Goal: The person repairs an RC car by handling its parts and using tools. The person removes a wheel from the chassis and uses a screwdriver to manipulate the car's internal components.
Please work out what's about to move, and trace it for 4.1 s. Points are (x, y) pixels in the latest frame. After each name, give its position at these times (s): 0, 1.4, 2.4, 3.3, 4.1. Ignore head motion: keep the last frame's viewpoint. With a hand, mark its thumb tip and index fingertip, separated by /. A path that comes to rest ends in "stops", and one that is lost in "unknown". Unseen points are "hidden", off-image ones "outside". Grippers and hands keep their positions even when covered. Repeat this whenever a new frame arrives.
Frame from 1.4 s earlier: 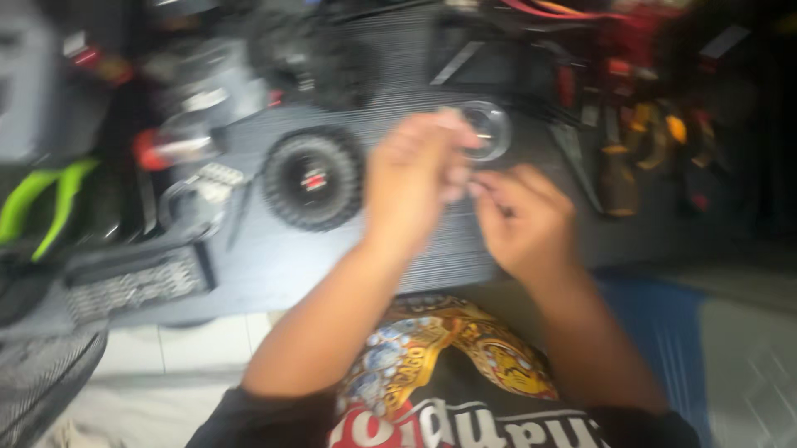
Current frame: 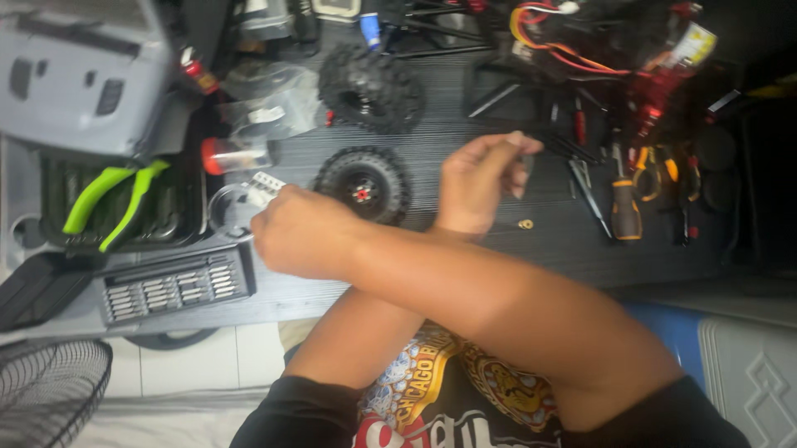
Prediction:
thin black stick tool: hidden (592, 243) (647, 228) (710, 163) (705, 160)
left hand: (515, 137)/(529, 145) (549, 188)/(557, 190) (557, 188)/(575, 191) (590, 165)/(613, 177) (581, 166)/(600, 174)
right hand: (289, 245)/(288, 233) (575, 237)/(598, 235) (630, 226)/(646, 221) (682, 166)/(700, 149) (674, 166)/(697, 151)

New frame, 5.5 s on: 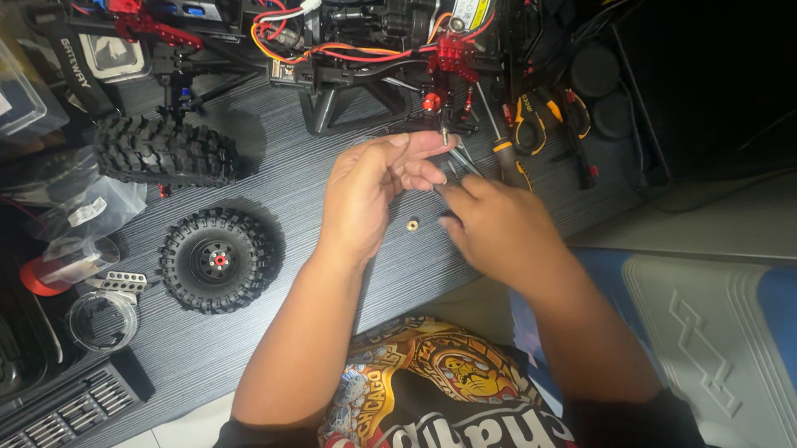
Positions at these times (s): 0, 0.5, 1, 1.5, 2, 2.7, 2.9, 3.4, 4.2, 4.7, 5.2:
small brass hex adapter: (412, 224) (434, 195) (460, 161) (445, 155) (445, 144) (442, 135) (443, 133) (442, 131) (444, 133) (444, 132) hidden
left hand: (398, 140)/(438, 139) (391, 138)/(436, 142) (392, 139)/(438, 140) (393, 140)/(433, 140) (396, 143)/(434, 141) (396, 143)/(434, 137) (392, 136)/(431, 136) (415, 105)/(446, 126) (428, 110)/(455, 135) (429, 111)/(458, 136) (432, 120)/(453, 126)
right hand: (443, 226)/(444, 195) (437, 222)/(441, 211) (455, 168)/(460, 154) (441, 166)/(451, 137) (443, 158)/(457, 123) (444, 152)/(456, 128) (444, 151)/(453, 129) (446, 146)/(457, 126) (443, 142)/(455, 138) (444, 142)/(453, 138) (450, 169)/(475, 144)

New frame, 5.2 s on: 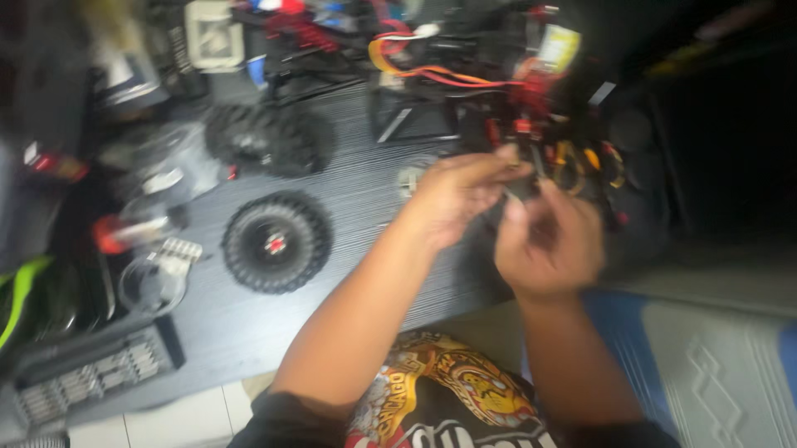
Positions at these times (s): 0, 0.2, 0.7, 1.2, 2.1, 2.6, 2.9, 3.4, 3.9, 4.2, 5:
black knobby RC wheel with red hub: (275, 243) (275, 243) (275, 241) (501, 284) (565, 213) (567, 211) (555, 207) (525, 176) (532, 167) (526, 171) (518, 167)
left hand: (500, 151)/(514, 160) (516, 143)/(525, 159) (512, 143)/(527, 155) (504, 140)/(507, 153) (513, 147)/(528, 161) (510, 148)/(509, 162) (509, 151)/(512, 138) (498, 158)/(516, 141) (501, 156)/(516, 146) (501, 155)/(515, 148) (507, 151)/(515, 148)
right hand: (519, 194)/(550, 175) (376, 269)/(371, 228) (311, 285)/(221, 208) (459, 346)/(510, 205) (584, 266)/(595, 176) (566, 251)/(605, 188) (535, 246)/(620, 181) (471, 212)/(600, 151) (478, 205)/(609, 135) (518, 209)/(598, 143) (535, 187)/(594, 153)

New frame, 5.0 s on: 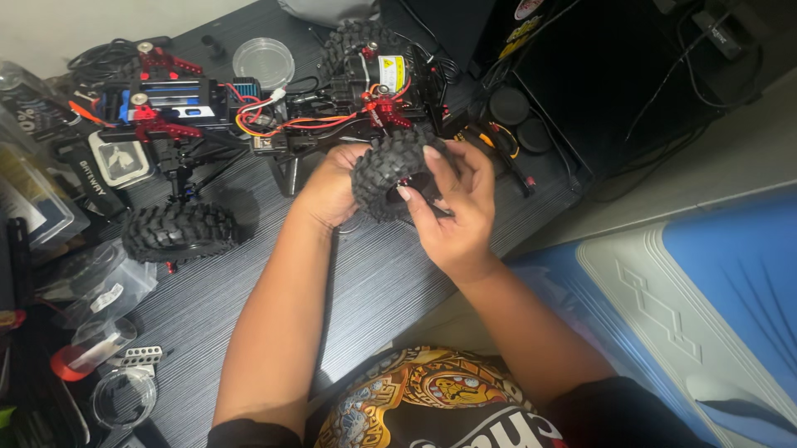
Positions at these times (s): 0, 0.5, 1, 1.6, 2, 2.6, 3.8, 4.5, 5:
small silver wheel nut: (315, 266) (315, 266) (315, 266) (344, 286) (365, 250) (401, 187) (403, 186) (404, 184) hidden
left hand: (386, 167)/(393, 162) (374, 157)/(394, 154) (355, 174)/(393, 148) (364, 179)/(394, 151) (363, 180)/(393, 152) (363, 176)/(398, 154) (366, 175)/(397, 157) stops
right hand: (405, 190)/(427, 148) (403, 190)/(426, 144) (401, 192)/(422, 148) (344, 299)/(333, 279) (363, 266)/(368, 258) (402, 197)/(407, 188) (407, 196)/(408, 188) (400, 193)/(411, 193) (403, 198)/(415, 198)

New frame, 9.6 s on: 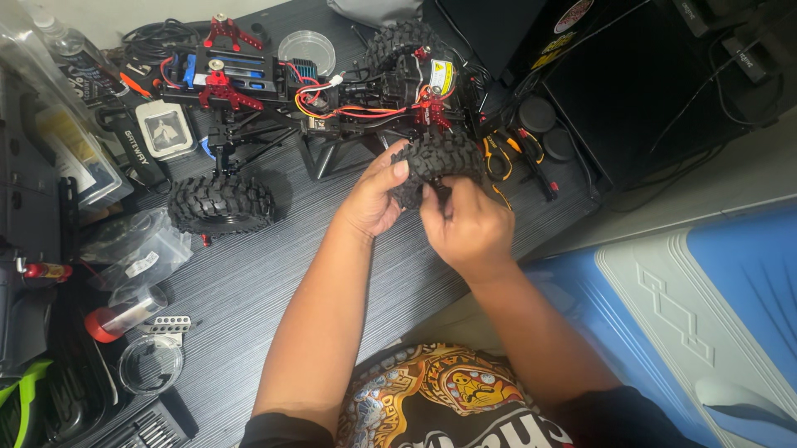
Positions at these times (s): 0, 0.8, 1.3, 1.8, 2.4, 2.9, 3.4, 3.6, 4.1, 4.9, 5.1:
left hand: (403, 165)/(425, 145) (401, 162)/(424, 147) (394, 158)/(427, 145) (397, 157)/(427, 144) (397, 159)/(425, 146) (397, 159)/(424, 146) (400, 161)/(423, 148) (400, 159)/(425, 149) (401, 160)/(424, 148) (390, 155)/(423, 144) (379, 154)/(416, 145)
right hand: (431, 185)/(446, 190) (430, 184)/(446, 190) (435, 181)/(442, 185) (430, 186)/(447, 191) (431, 181)/(446, 199) (432, 182)/(444, 197) (433, 186)/(444, 190) (432, 181)/(445, 200) (433, 186)/(442, 190) (496, 229)/(504, 218) (507, 207)/(513, 195)

